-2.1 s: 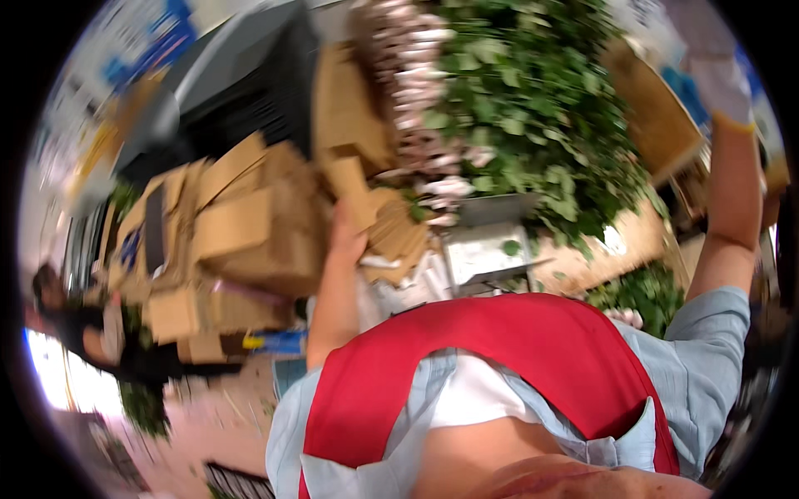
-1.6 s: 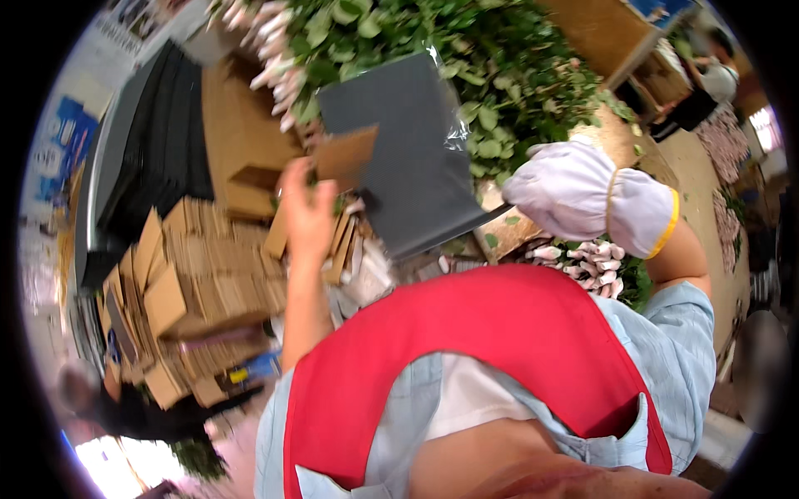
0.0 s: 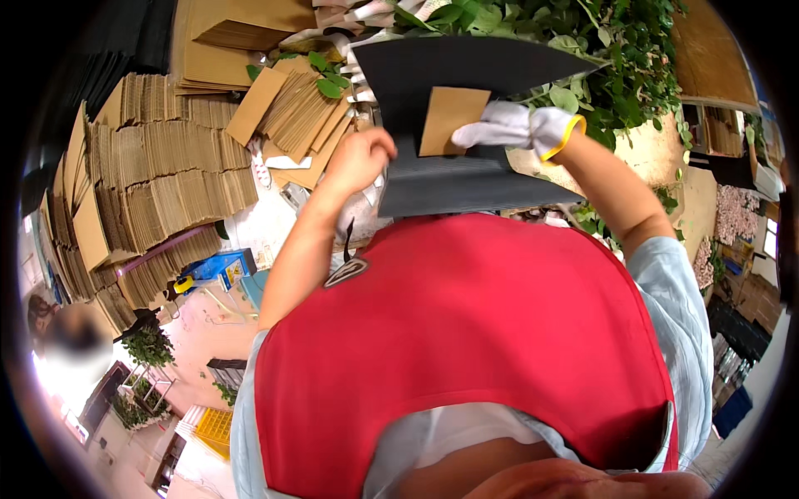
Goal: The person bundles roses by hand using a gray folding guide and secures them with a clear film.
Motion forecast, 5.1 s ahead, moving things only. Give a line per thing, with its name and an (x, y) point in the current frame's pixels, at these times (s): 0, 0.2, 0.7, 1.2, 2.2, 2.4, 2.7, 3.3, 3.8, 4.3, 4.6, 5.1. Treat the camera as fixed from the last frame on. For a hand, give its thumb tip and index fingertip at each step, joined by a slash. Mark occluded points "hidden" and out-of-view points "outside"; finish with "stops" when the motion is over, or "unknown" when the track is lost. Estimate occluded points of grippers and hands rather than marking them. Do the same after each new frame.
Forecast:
dark gray corrugated wrapping sheet: (462, 125) (444, 129) (455, 144) (444, 156) (450, 120) (455, 120) (441, 94) (445, 84) stops
small brown cardboard piece: (452, 121) (514, 123) (420, 141) (415, 137) (415, 151) (416, 147) (423, 174) (410, 131) (410, 131) (410, 131) hidden hidden
leafy rose stem with pink bud: hidden hidden hidden hidden hidden (477, 21) (512, 128) (475, 165) (470, 173) (463, 172) (466, 170) (452, 174)
leafy rose stem with pink bud: hidden hidden hidden hidden hidden hidden hidden outside (523, 125) hidden hidden hidden
leafy rose stem with pink bud: hidden hidden hidden hidden hidden hidden hidden hidden hidden (642, 4) (483, 132) (430, 134)
left hand: (388, 154)/(394, 150) (402, 163)/(401, 124) (399, 179)/(395, 139) (408, 181)/(427, 137) (421, 193)/(428, 171) (411, 180)/(420, 164) (403, 159)/(410, 156) (401, 187)/(409, 169) (396, 194)/(406, 178) (401, 188)/(416, 162) (411, 184)/(416, 153) (410, 187)/(417, 158)
right hand: (450, 149)/(444, 136) (523, 132)/(518, 134) (428, 153)/(453, 172) (439, 166)/(463, 154) (542, 54)/(530, 39) (575, 30)/(564, 20) (636, 119)/(625, 94) (697, 76)/(687, 56) (568, 110)/(564, 92) (710, 50)/(707, 36) (576, 143)/(564, 126) (457, 135)/(446, 121)

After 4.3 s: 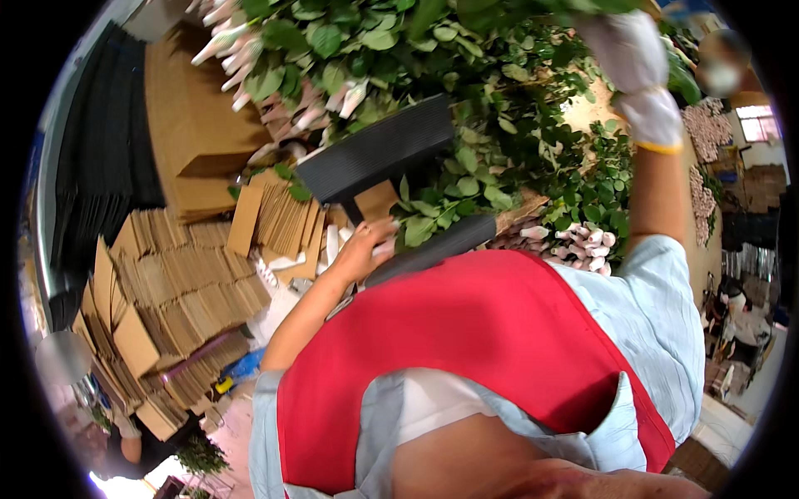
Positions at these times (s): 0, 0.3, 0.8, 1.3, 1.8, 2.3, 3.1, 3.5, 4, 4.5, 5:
leafy rose stem with pink bud: (499, 15) (436, 182) (395, 201) (390, 210) (407, 208) (408, 204) hidden hidden hidden hidden hidden
leafy rose stem with pink bud: hidden hidden hidden hidden hidden hidden (420, 74) (444, 190) hidden hidden hidden
left hand: (388, 254)/(392, 228) (395, 248)/(391, 220) (394, 251)/(392, 224) (392, 253)/(387, 233) (388, 238)/(381, 215) (384, 230)/(378, 212) (377, 229)/(365, 209) (388, 226)/(375, 197) (389, 221)/(377, 198) (364, 212)/(359, 209) (380, 262)/(372, 258)
right hand: (569, 12)/(563, 0) (514, 158)/(499, 148) (415, 194)/(404, 185) (403, 207)/(396, 202) (439, 179)/(417, 174) (421, 184)/(393, 180) (528, 57)/(517, 50) (489, 154)/(480, 138) (425, 226)/(400, 215) (433, 231)/(402, 220) (428, 227)/(399, 215)

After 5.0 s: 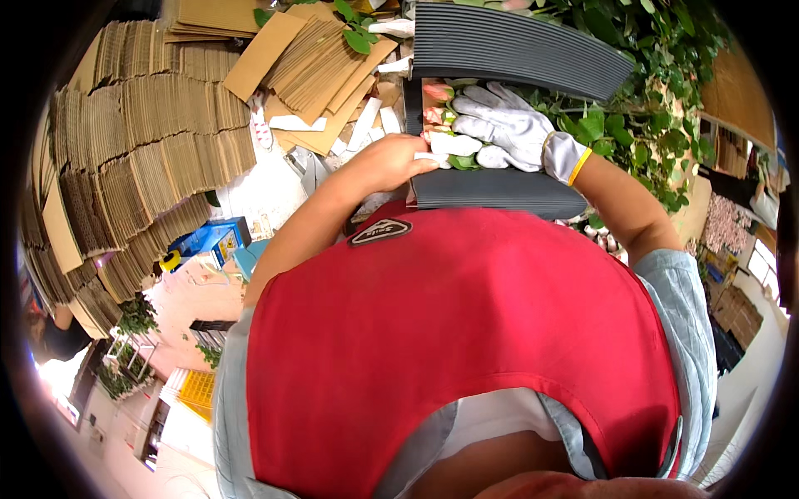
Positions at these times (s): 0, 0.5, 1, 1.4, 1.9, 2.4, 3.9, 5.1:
left hand: (413, 165)/(402, 155) (399, 171)/(390, 160) (441, 130)/(446, 102) (436, 132)/(439, 106) (435, 132)/(439, 104) (421, 117)/(422, 91) (433, 149)/(437, 115) (435, 146)/(435, 113)
right hand: (484, 154)/(459, 124) (484, 155)/(461, 130) (519, 134)/(516, 125) (472, 96)/(466, 84) (476, 111)/(470, 88) (454, 121)/(467, 121) (462, 163)/(480, 162) (476, 124)/(469, 102)

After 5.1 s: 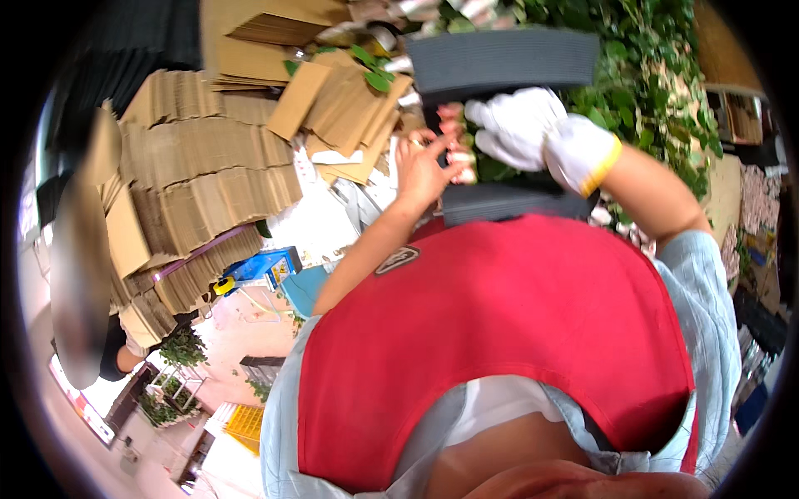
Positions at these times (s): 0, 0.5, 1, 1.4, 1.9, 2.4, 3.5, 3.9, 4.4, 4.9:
dark gray corrugated wrapping sheet: hidden hidden (261, 49) (500, 106) (503, 109) (492, 130) (504, 149) (501, 106) (529, 133) (528, 110)
small brown cardboard piece: (298, 100) (298, 100) (298, 100) (298, 100) (298, 100) (298, 100) (479, 143) (472, 121) (475, 139) (481, 124)
left hand: (462, 168)/(457, 137) (466, 159)/(467, 127) (462, 152)/(460, 131) (441, 158)/(454, 133) (449, 165)/(446, 134) (478, 182)/(485, 123) (430, 170)/(428, 147) (463, 187)/(479, 142) (447, 181)/(458, 165) (460, 169)/(474, 158)

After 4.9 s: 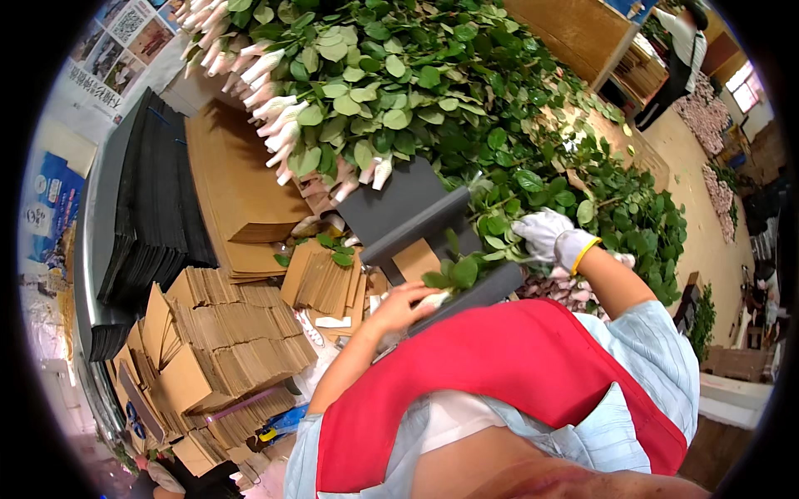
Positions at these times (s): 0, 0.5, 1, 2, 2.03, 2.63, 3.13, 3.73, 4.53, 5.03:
leafy rose stem with pink bud: (481, 259) (456, 280) (448, 277) (455, 274) (457, 270) (461, 269) (452, 277) (441, 281) (469, 266) (441, 283)
leafy rose stem with pink bud: hidden hidden (286, 72) (411, 175) (414, 183) (441, 163) (428, 186) (428, 186) hidden hidden
leafy rose stem with pink bud: hidden hidden hidden hidden hidden hidden hidden (283, 6) (464, 179) (441, 149)
left hand: (423, 301)/(432, 287) (427, 319)/(431, 304) (424, 308)/(423, 290) (425, 309)/(422, 289) (425, 310)/(423, 290) (429, 301)/(426, 283) (425, 310)/(426, 298) (420, 316)/(424, 302) (429, 305)/(430, 291) (415, 311)/(417, 298)
right hand: (535, 232)/(521, 223) (346, 31)/(337, 7) (335, 28)/(328, 21) (448, 136)/(430, 126) (450, 143)/(429, 129) (505, 115)/(507, 111) (405, 60)/(403, 55) outside (535, 229)/(521, 210) (466, 255)/(442, 250)

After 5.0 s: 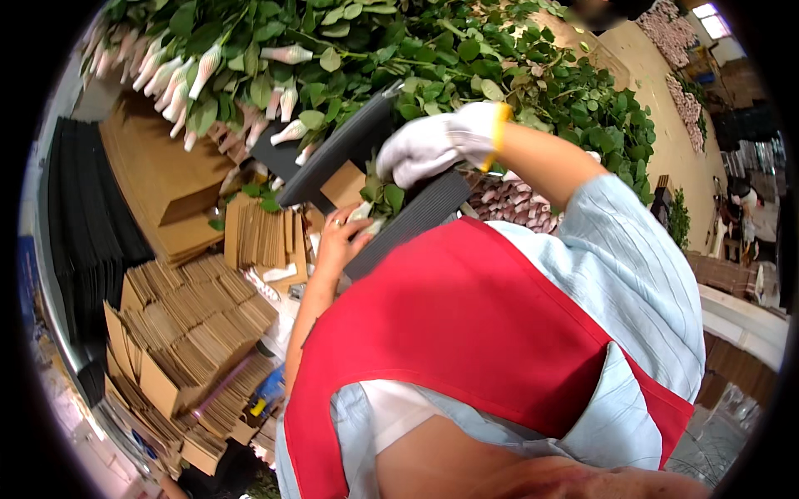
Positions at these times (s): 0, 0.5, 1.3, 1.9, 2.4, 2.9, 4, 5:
leafy rose stem with pink bud: hidden (395, 73) hidden (414, 187) (407, 187) (409, 186) hidden hidden
leafy rose stem with pink bud: hidden hidden hidden hidden (345, 34) (352, 69) outside outside
left hand: (366, 236)/(366, 223) (365, 232)/(363, 218) (370, 223)/(362, 196) (377, 243)/(364, 213) (369, 242)/(358, 213) (372, 238)/(363, 210) (374, 245)/(368, 220) (379, 237)/(375, 211)
right hand: (406, 167)/(380, 166) (448, 87)/(443, 55) outside outside (401, 6)/(393, 2) (404, 33)/(387, 21) unknown

